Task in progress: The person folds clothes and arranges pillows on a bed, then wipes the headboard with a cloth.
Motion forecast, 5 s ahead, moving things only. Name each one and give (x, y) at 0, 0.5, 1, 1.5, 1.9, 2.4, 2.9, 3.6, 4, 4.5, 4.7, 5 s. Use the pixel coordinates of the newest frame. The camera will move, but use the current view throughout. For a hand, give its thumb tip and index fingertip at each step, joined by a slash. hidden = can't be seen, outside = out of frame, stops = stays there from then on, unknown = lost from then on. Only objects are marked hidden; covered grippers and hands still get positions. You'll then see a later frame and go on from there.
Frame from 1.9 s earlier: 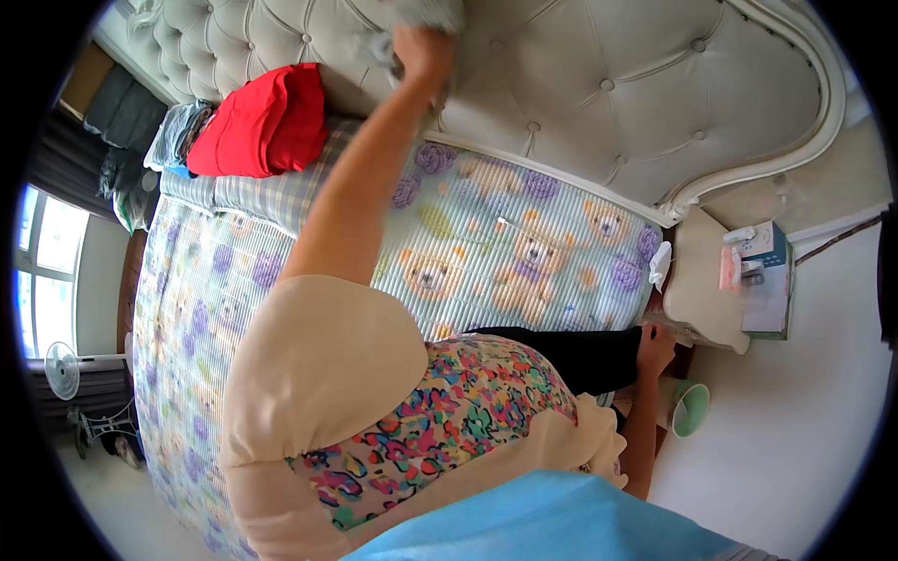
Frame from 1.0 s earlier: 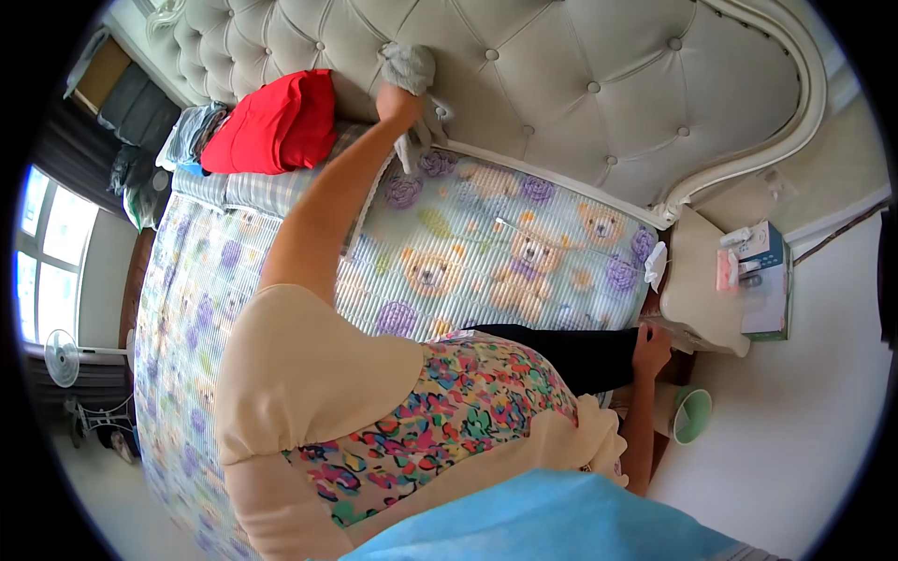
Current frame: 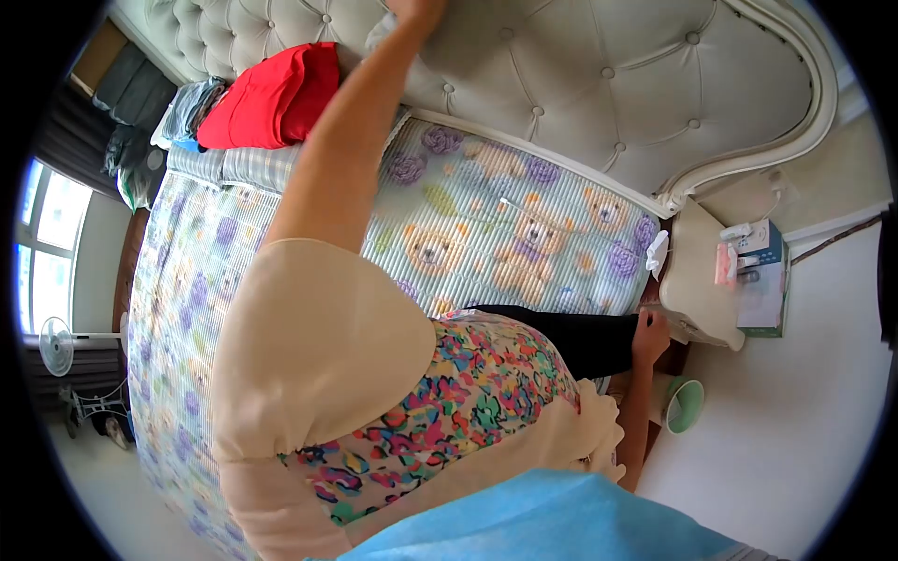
gray cleaning cloth: (382, 34) (452, 70) (460, 78) (399, 96) (346, 66) (401, 72) (457, 85) (460, 90) (411, 5) (448, 112) (470, 38) (475, 92)
left hand: outside outside (449, 63)/(442, 37) (391, 89)/(375, 78) outside (402, 77)/(382, 63) (478, 80)/(465, 61) (471, 62)/(459, 41) outside (457, 52)/(429, 37) outside (477, 68)/(467, 49)

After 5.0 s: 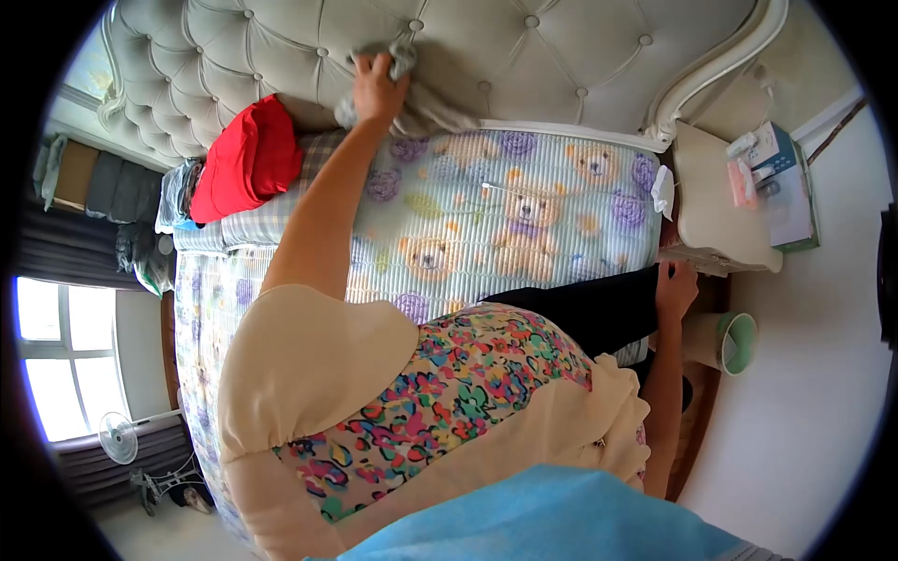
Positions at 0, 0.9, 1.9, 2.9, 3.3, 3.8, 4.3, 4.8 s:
gray cleaning cloth: (410, 93) (420, 73) (489, 67) (480, 116) (452, 48) (348, 95) (371, 145) (314, 94)
left hand: (403, 69)/(386, 56) (428, 32)/(411, 12) (490, 8)/outside (474, 105)/(476, 79) (451, 5)/outside (350, 35)/(334, 11) (361, 115)/(348, 101) (308, 89)/(290, 88)

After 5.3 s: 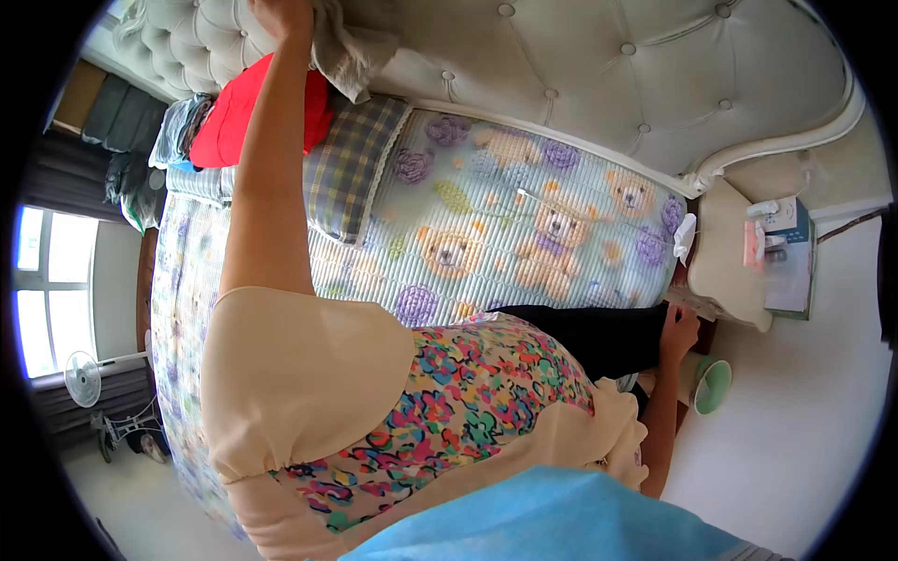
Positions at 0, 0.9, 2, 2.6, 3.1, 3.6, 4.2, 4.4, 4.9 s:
gray cleaning cloth: (345, 42) (356, 43) (393, 27) (453, 48) (469, 102) (475, 66) (370, 73) (382, 70) (349, 46)
left hand: outside (361, 38)/(329, 34) outside (436, 1)/outside (477, 81)/(463, 59) outside outside (422, 53)/(395, 39) outside

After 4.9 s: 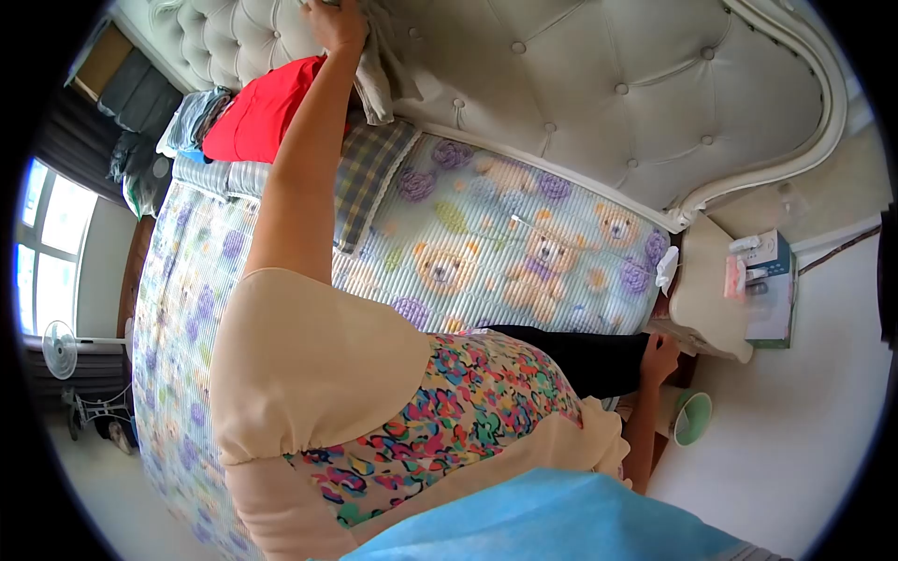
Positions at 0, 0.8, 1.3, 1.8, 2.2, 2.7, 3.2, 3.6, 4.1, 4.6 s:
gray cleaning cloth: (376, 62) (381, 72) (412, 82) (465, 126) (459, 83) (452, 75) (412, 77) (457, 139) (561, 100) (561, 86)
left hand: outside (379, 29)/(355, 27) (400, 8)/outside (456, 96)/(444, 78) (475, 92)/(463, 71) outside outside (467, 117)/(459, 98) (571, 92)/(574, 72) outside

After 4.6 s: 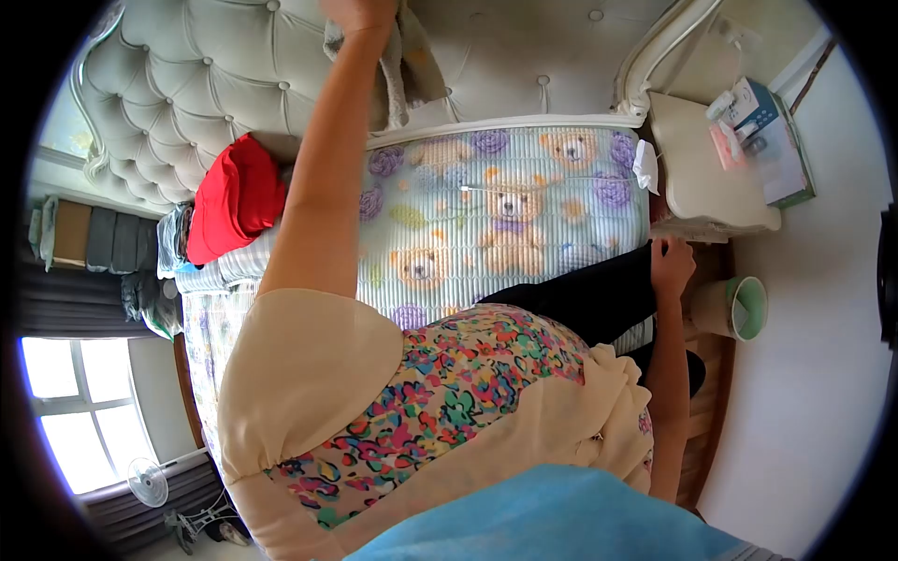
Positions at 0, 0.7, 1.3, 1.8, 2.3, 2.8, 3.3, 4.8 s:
gray cleaning cloth: (401, 59) (454, 64) (395, 86) (418, 100) (420, 92) (430, 95) (417, 61) (547, 130)
left hand: outside outside outside (406, 59)/(392, 39) (412, 83)/(397, 63) (416, 63)/(393, 47) (413, 10)/outside (540, 110)/(552, 98)

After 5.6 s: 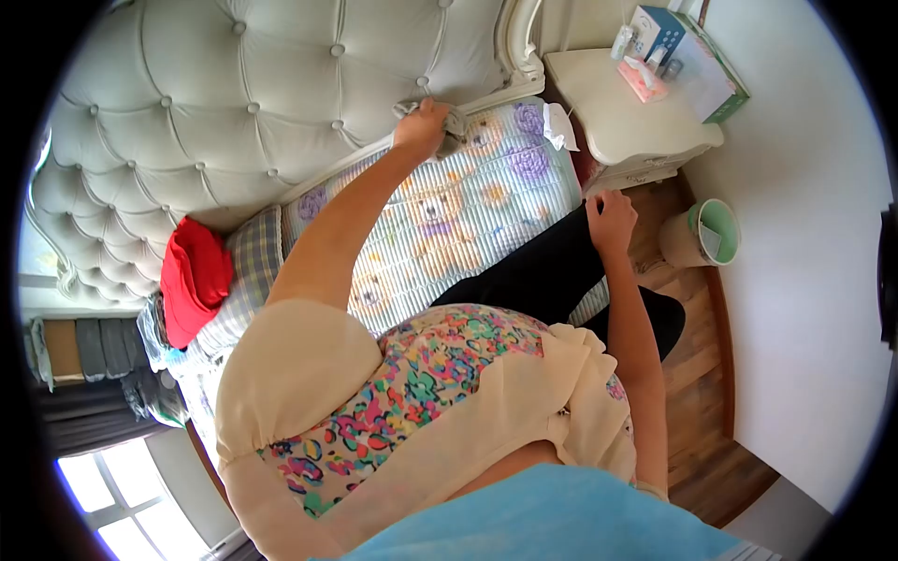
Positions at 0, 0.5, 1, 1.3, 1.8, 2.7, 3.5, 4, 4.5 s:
gray cleaning cloth: (445, 126) (492, 105) (418, 98) (441, 143) (488, 160) (560, 184) (649, 192) (679, 191) (689, 195)
left hand: (440, 127)/(447, 111) (465, 79)/(471, 72) (418, 39)/(419, 18) (434, 120)/(435, 103) (417, 109)/(458, 93) (487, 125)/(509, 125) (482, 25)/(472, 47) (539, 3)/(598, 27) (571, 14)/(597, 24)
right hand: (594, 194)/(600, 201) (594, 192)/(600, 200) (592, 194)/(599, 201) (591, 199)/(597, 202) (582, 198)/(579, 194) (655, 190)/(648, 166) (800, 194)/(780, 144) (810, 185)/(791, 146) (839, 192)/(830, 143)

